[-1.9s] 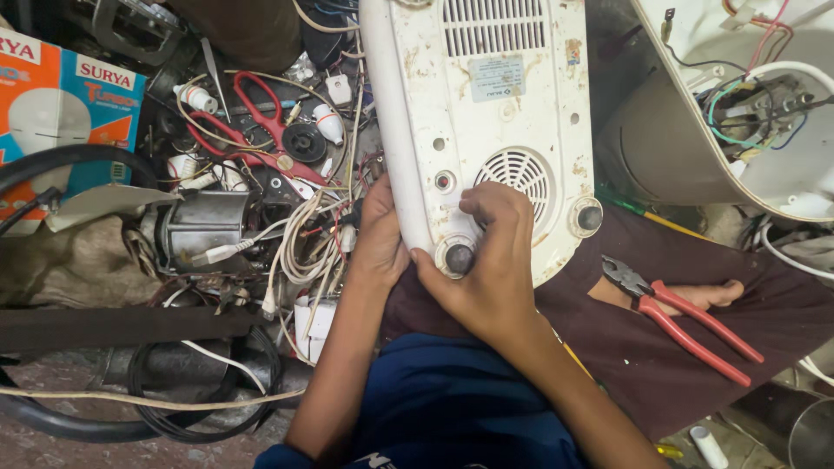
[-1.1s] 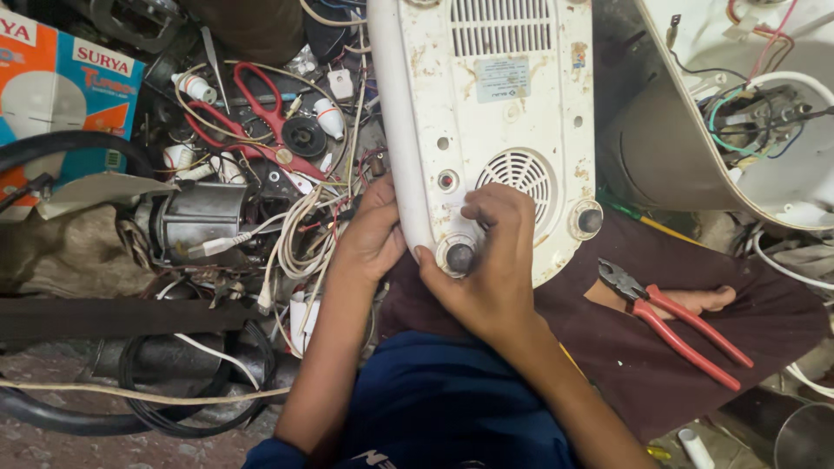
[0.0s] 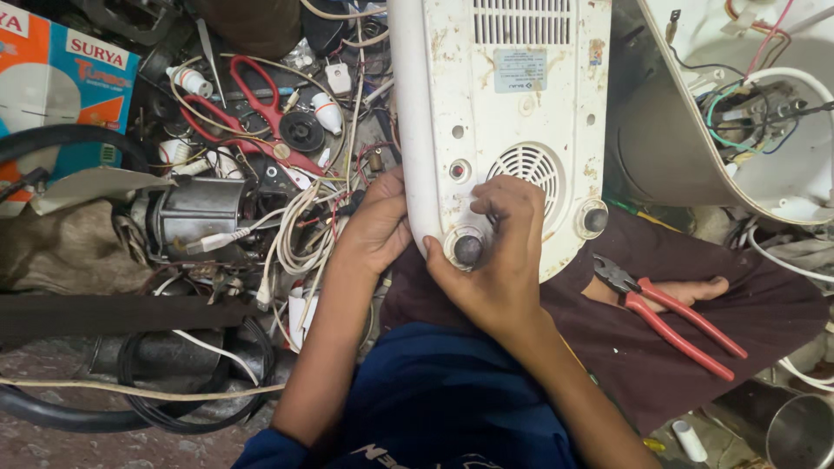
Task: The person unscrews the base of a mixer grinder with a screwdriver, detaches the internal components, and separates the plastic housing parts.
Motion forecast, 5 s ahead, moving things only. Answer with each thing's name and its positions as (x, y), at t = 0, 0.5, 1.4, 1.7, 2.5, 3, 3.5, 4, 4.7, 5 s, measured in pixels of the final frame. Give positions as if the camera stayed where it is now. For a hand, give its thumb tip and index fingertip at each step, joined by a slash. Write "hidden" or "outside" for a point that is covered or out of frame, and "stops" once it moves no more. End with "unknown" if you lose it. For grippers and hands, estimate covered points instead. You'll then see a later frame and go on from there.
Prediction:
white plastic mixer base cover: (499, 125) (500, 124) (498, 123) (498, 109) (504, 109) (526, 101) (669, 168) (633, 163) outside (758, 181)
small black overload switch with red button: (457, 171) hidden hidden hidden hidden hidden (824, 236) outside (729, 286) (731, 305)
left hand: (430, 191)/(441, 166) (416, 178)/(434, 171) (399, 159)/(414, 148) (399, 156)/(415, 145) (404, 161)/(421, 153) (449, 156)/(466, 128) (774, 276)/(804, 196) outside (698, 305)/(719, 257) (650, 298)/(665, 263)
right hand: (433, 239)/(481, 200) (435, 238)/(483, 195) (430, 237)/(461, 166) (425, 231)/(459, 165) (430, 240)/(463, 169) (469, 260)/(536, 158) outside outside/(803, 299) outside (700, 452)/outside

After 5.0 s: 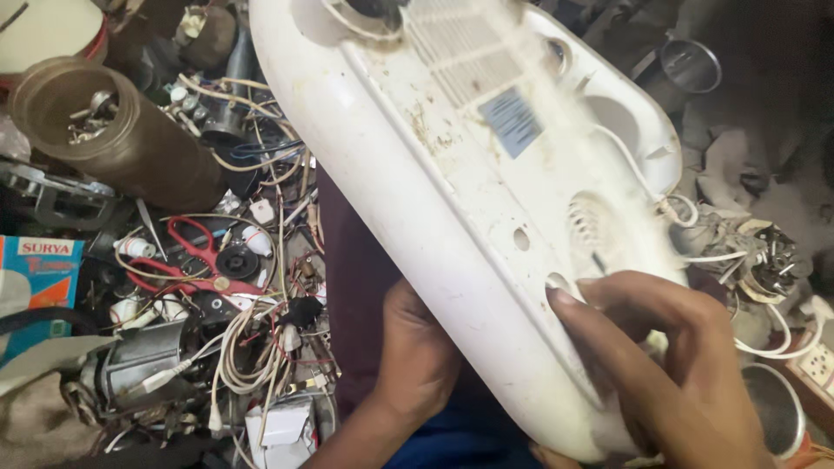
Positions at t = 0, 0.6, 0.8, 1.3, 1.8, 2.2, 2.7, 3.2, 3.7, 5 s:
white plastic mixer base cover: (476, 208) (502, 216) (505, 214) (508, 215) (510, 203) (456, 225) (359, 252) (377, 255) (371, 254) (373, 276)
small black overload switch with red button: (511, 295) (542, 316) (540, 316) (538, 314) (540, 300) (477, 284) (375, 315) (372, 308) hidden hidden
left hand: (483, 308)/(476, 278) (483, 319)/(476, 290) (487, 326)/(480, 291) (486, 326)/(481, 283) (484, 321)/(486, 286) (438, 321)/(440, 290) (334, 325)/(341, 298) (328, 314)/(341, 298) (327, 315)/(340, 291) (338, 327)/(334, 265)
right hand: (533, 416)/(556, 307) (545, 413)/(590, 379) (576, 390)/(586, 380) (564, 402)/(586, 379) (540, 410)/(588, 380) (491, 401)/(501, 365) (338, 409)/(353, 368) (361, 315)/(354, 296) (350, 316)/(343, 301) (406, 330)/(409, 312)

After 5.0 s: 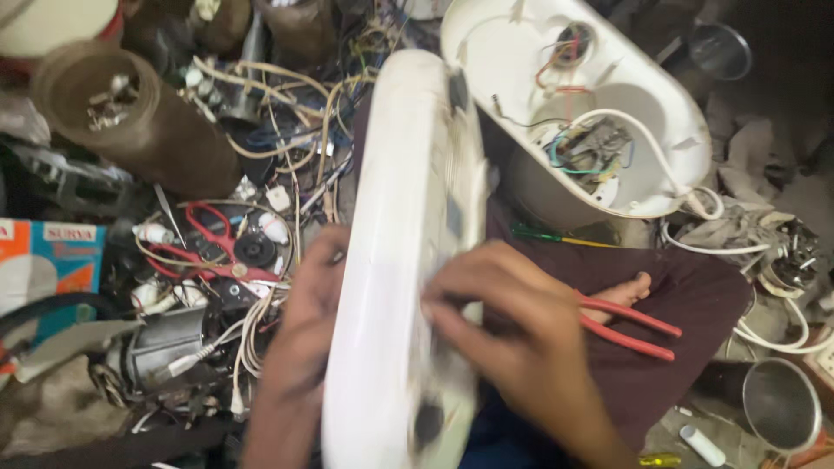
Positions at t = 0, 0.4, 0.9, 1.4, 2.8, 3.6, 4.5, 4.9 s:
white plastic mixer base cover: (404, 261) (478, 274) (472, 252) (483, 231) (506, 213) (503, 217) (474, 227) (469, 235)
left hand: (369, 311)/(361, 248) (449, 335)/(436, 286) (441, 323)/(433, 295) (443, 308)/(437, 294) (438, 293)/(440, 247) (435, 278)/(437, 240) (409, 288)/(422, 269) (414, 297)/(404, 240)
right hand: (438, 316)/(442, 298) (493, 343)/(510, 321) (488, 330)/(495, 311) (511, 324)/(521, 307) (542, 314)/(555, 291) (529, 303)/(545, 283) (463, 305)/(508, 256) (456, 309)/(504, 259)

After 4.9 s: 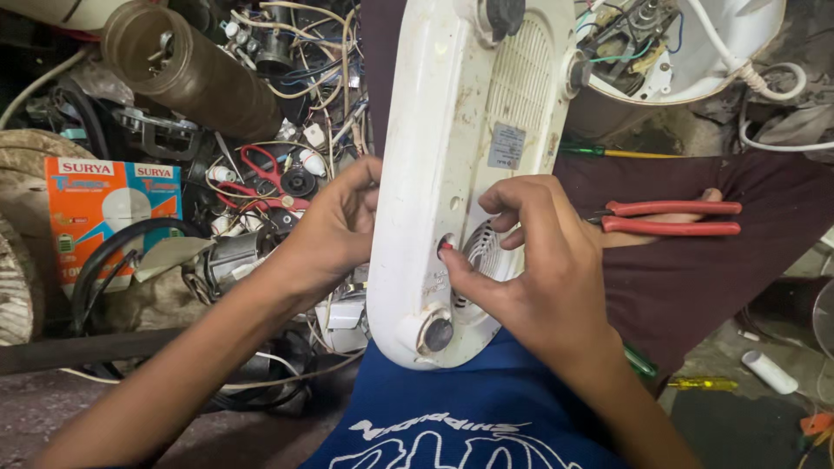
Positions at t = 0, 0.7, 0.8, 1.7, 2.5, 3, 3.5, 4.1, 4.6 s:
small black overload switch with red button: (444, 246) (419, 239) (420, 239) (413, 239) (401, 236) (400, 237) (396, 232) (395, 230) hidden
left hand: (414, 240)/(411, 184) (392, 240)/(417, 215) (392, 237)/(418, 216) (386, 239)/(406, 217) (384, 211)/(408, 207) (372, 226)/(397, 208) (377, 228)/(395, 203) (374, 224)/(394, 202) (365, 196)/(393, 197)
right hand: (449, 251)/(492, 199) (597, 318)/(628, 292) (592, 340)/(614, 295) (447, 271)/(467, 208) (427, 262)/(449, 196) (428, 263)/(449, 196) (427, 262)/(445, 195) (429, 262)/(446, 195) (440, 261)/(457, 199)

